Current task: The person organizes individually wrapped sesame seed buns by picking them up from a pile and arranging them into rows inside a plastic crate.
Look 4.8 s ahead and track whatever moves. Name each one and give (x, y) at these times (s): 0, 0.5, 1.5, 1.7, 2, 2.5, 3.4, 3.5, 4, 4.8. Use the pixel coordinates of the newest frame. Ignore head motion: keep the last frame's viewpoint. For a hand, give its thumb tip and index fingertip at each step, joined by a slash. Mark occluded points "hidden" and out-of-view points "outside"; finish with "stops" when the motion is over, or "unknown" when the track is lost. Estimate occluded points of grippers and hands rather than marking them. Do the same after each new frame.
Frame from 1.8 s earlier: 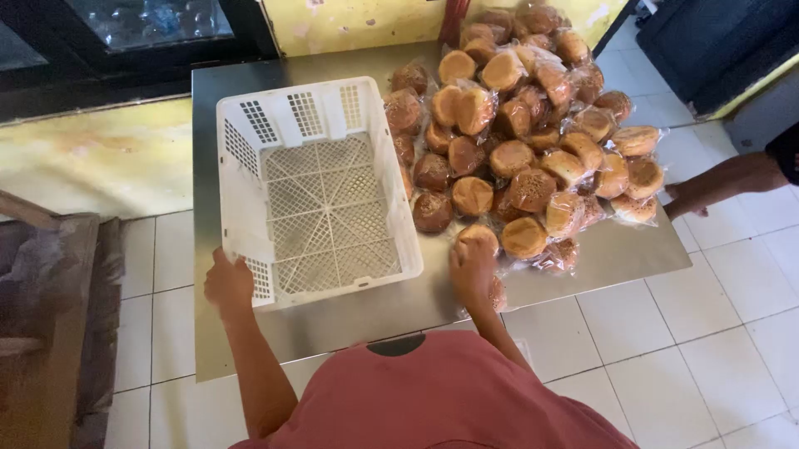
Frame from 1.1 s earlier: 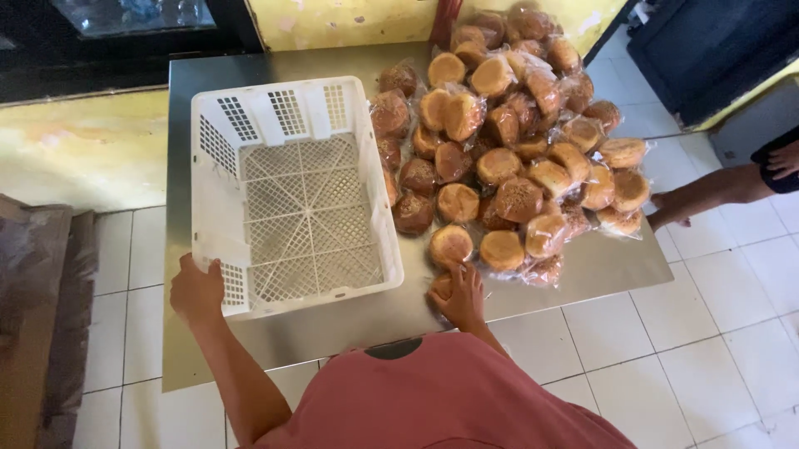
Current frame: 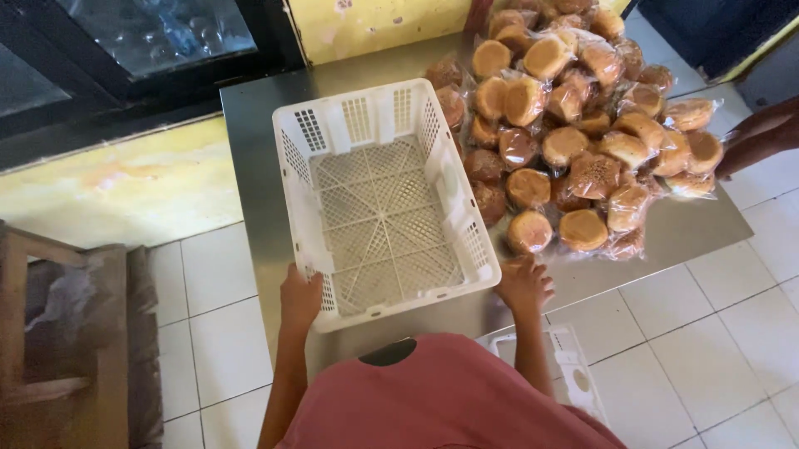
wrapped sesame bun: (523, 274) (549, 235) (461, 232) (449, 244) (455, 259) (416, 237) (431, 271) (430, 273) (445, 275) (449, 278)
left hand: (318, 275)/(305, 267) (316, 273)/(306, 274) (359, 272)/(316, 239) (428, 282)/(404, 221) (451, 279)/(455, 239) (416, 251)/(415, 248) (431, 276)/(426, 248) (434, 263)/(431, 251) (453, 270)/(449, 266) (455, 291)/(437, 250)
right hand: (499, 273)/(531, 254) (532, 242)/(564, 227) (467, 252)/(476, 213) (458, 268)/(451, 219) (458, 281)/(451, 227) (442, 270)/(434, 238) (445, 253)/(444, 241) (445, 254)/(443, 243) (455, 237)/(455, 233) (465, 199)/(470, 195)

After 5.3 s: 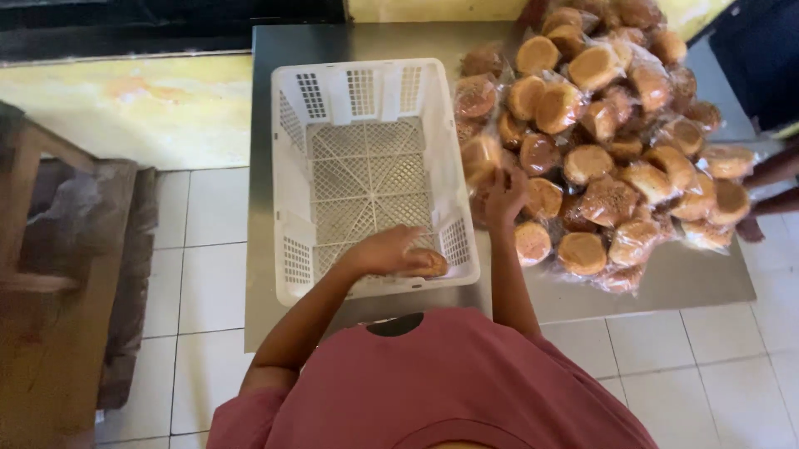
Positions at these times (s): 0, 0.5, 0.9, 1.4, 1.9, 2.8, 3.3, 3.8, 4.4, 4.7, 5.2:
wrapped sesame bun: (481, 160) (399, 180) (383, 184) (399, 192) (374, 194) (388, 212) (398, 215) (382, 194) (414, 209) (406, 209) (378, 182)
left hand: (426, 271)/(421, 235) (373, 175)/(387, 164) (345, 173)/(357, 161) (360, 184)/(379, 162) (324, 171)/(354, 160) (355, 173)/(383, 173) (359, 182)/(387, 186) (335, 181)/(360, 183) (357, 183)/(382, 186) (375, 189)/(392, 190) (332, 181)/(350, 176)
right hand: (499, 169)/(501, 171) (400, 221)/(403, 219) (417, 224)/(421, 218) (441, 201)/(437, 198) (421, 213)/(419, 212) (419, 189)/(418, 186) (436, 177)/(432, 178) (425, 191)/(421, 180) (448, 179)/(442, 178) (445, 181)/(439, 183) (426, 192)/(419, 198)

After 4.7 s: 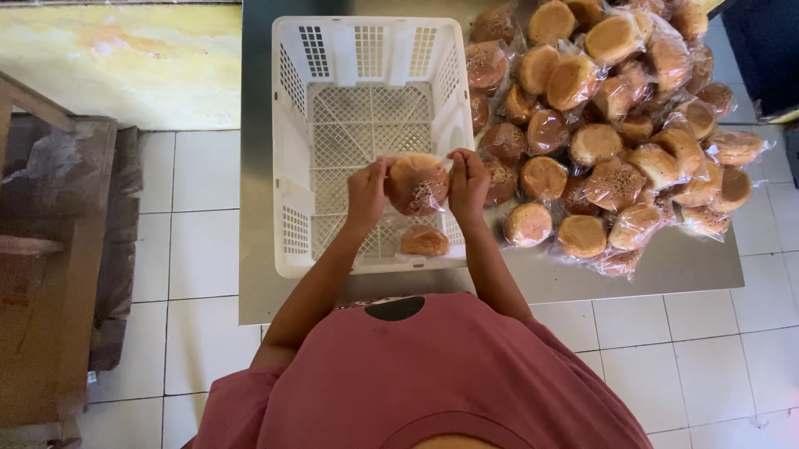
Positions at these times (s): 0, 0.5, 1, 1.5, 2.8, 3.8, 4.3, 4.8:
wrapped sesame bun: (417, 185) (387, 154) (415, 154) (409, 192) (402, 190) (402, 195) (402, 190) (398, 189)
left hand: (382, 160)/(400, 162) (336, 150)/(355, 145) (362, 155)/(374, 135) (388, 161)/(396, 159) (383, 163)/(388, 166) (370, 162)/(380, 168) (364, 153)/(379, 161) (354, 150)/(368, 157)
right hand: (456, 155)/(450, 157) (435, 166)/(427, 172) (456, 155)/(450, 154) (440, 166)/(434, 166) (433, 170)/(432, 163) (434, 174)/(432, 172) (438, 161)/(433, 165) (424, 197)/(430, 145)

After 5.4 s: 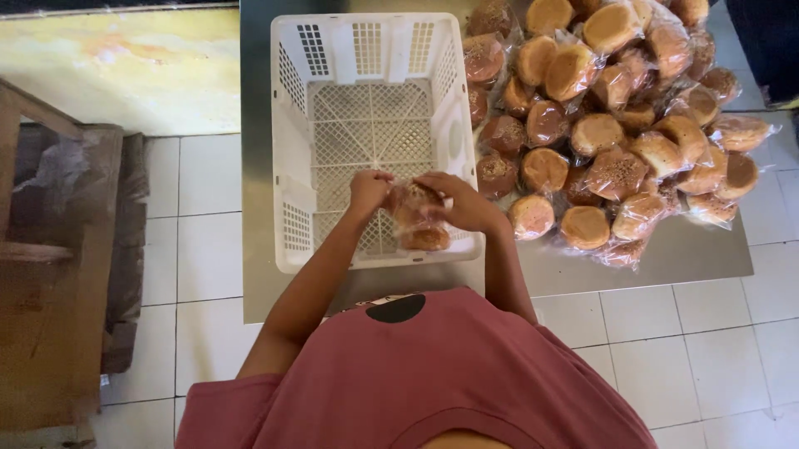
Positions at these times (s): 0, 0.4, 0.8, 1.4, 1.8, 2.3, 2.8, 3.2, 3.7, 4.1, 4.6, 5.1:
wrapped sesame bun: (496, 175) (496, 175) (496, 175) (496, 175) (496, 175) (499, 174) (502, 173) (508, 162) (444, 159) (396, 162) (390, 150) (395, 151)
left hand: (384, 177)/(390, 175) (416, 184)/(409, 198) (429, 201)/(421, 202) (420, 208)/(419, 213) (425, 203)/(429, 208) (432, 211)/(407, 188) (396, 224)/(385, 208) (379, 212)/(378, 206) (433, 199)/(420, 155) (366, 162)/(367, 150) (354, 123)/(364, 114) (351, 122)/(363, 128)
right hand: (423, 218)/(415, 179) (430, 228)/(424, 194) (427, 217)/(421, 193) (415, 222)/(406, 197) (409, 222)/(406, 198) (494, 161)/(489, 148) (483, 175)/(496, 155) (491, 167)/(519, 149) (423, 180)/(468, 145) (394, 194)/(418, 155) (417, 112)/(416, 112) (427, 112)/(424, 118)

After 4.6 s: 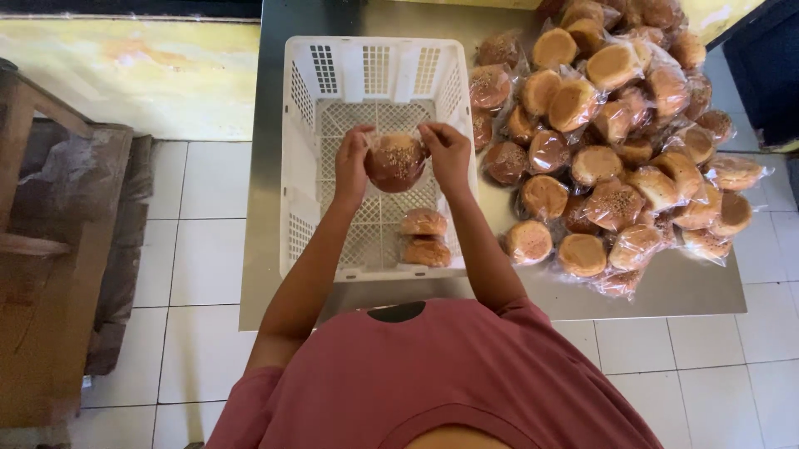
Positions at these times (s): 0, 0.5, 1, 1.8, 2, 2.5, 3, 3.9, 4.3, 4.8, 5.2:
wrapped sesame bun: (396, 162) (400, 164) (396, 166) (414, 155) (406, 161) (383, 168) (393, 181) (400, 164) (414, 152) (390, 124) (394, 127)
left hand: (362, 135)/(372, 126) (359, 134)/(370, 140) (366, 137)/(371, 141) (380, 148)/(381, 148) (375, 148)/(378, 147) (360, 143)/(363, 142) (380, 155)/(380, 153) (359, 143)/(367, 148) (386, 149)/(388, 142) (379, 147)/(355, 122) (381, 158)/(360, 120)
right hand: (424, 128)/(422, 128) (433, 128)/(430, 134) (425, 133)/(425, 139) (461, 127)/(454, 132) (448, 128)/(442, 135) (413, 158)/(417, 156) (409, 152)/(410, 150) (435, 132)/(434, 135) (456, 130)/(451, 135) (420, 147)/(418, 139) (426, 148)/(422, 137)

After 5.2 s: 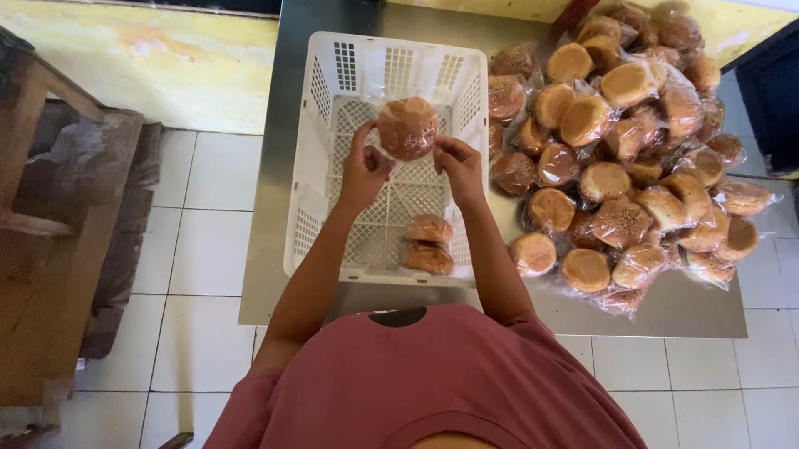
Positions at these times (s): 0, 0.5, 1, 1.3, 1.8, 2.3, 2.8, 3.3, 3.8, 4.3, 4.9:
wrapped sesame bun: (407, 128) (409, 127) (406, 126) (400, 135) (412, 164) (430, 188) (430, 187) (424, 200) (425, 199) (432, 200) (432, 198)
left hand: (392, 160)/(373, 120) (399, 165)/(378, 127) (381, 152)/(376, 124) (370, 152)/(377, 134) (377, 153)/(392, 152) (420, 175)/(414, 170) (425, 186)/(421, 174) (415, 193)/(411, 194) (417, 197)/(414, 193) (422, 197)/(420, 194) (433, 229)/(442, 206)
right hand: (437, 151)/(434, 141) (448, 146)/(443, 131) (439, 157)/(441, 130) (412, 203)/(414, 145) (414, 187)/(415, 143) (424, 202)/(429, 171) (422, 199)/(428, 172) (429, 198)/(423, 189) (418, 207)/(421, 186) (529, 155)/(534, 145) (542, 159)/(583, 151)

